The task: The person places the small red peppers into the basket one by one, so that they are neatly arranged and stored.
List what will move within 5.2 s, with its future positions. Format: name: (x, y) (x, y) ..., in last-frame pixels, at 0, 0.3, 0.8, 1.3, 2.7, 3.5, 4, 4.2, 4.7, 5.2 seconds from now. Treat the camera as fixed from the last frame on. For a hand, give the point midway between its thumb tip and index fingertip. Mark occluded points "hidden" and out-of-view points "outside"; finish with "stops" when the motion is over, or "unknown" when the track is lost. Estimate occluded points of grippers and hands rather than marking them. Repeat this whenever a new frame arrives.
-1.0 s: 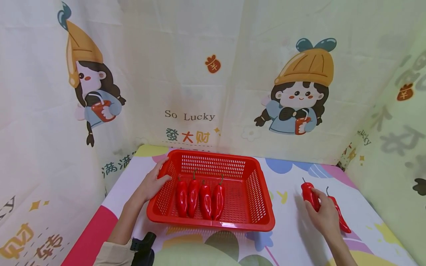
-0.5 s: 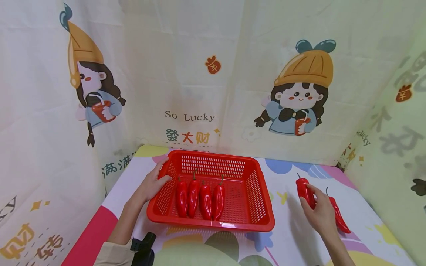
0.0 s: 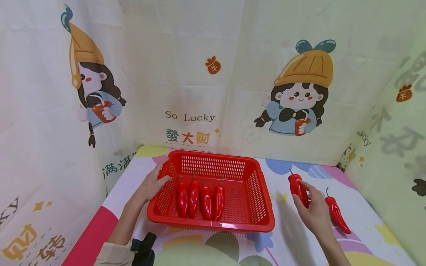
small red pepper: (298, 191) (294, 188) (286, 186) (280, 184) (250, 187) (237, 193) (235, 196) (232, 202) stops
right hand: (299, 192) (294, 190) (287, 186) (281, 185) (247, 188) (236, 194) (233, 197) (231, 201) (229, 202) (235, 194)

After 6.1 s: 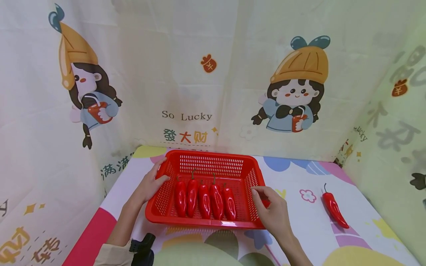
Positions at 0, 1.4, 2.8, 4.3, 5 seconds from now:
right hand: (252, 193) (282, 199) (305, 200) (324, 201) (334, 204)

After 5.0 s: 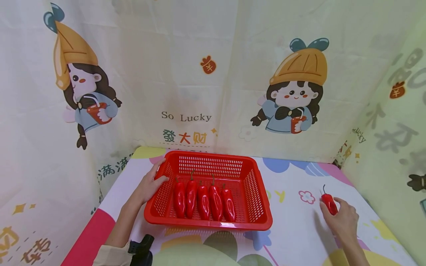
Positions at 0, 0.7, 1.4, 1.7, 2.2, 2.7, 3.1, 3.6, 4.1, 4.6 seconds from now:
small red pepper: (331, 208) (332, 208) (333, 208) (331, 205) (326, 200) (318, 196) (315, 193) (309, 191) (300, 190) (292, 189)
right hand: (333, 205) (333, 206) (333, 207) (331, 203) (326, 199) (318, 195) (314, 192) (307, 191) (299, 189) (290, 188)

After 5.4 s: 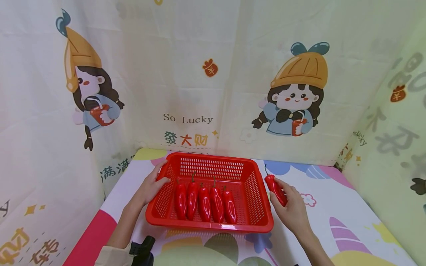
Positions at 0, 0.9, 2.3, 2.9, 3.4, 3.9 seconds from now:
small red pepper: (276, 190) (262, 191) (242, 204) stops
right hand: (274, 190) (259, 190) (248, 192) (255, 194) (256, 195) (265, 195)

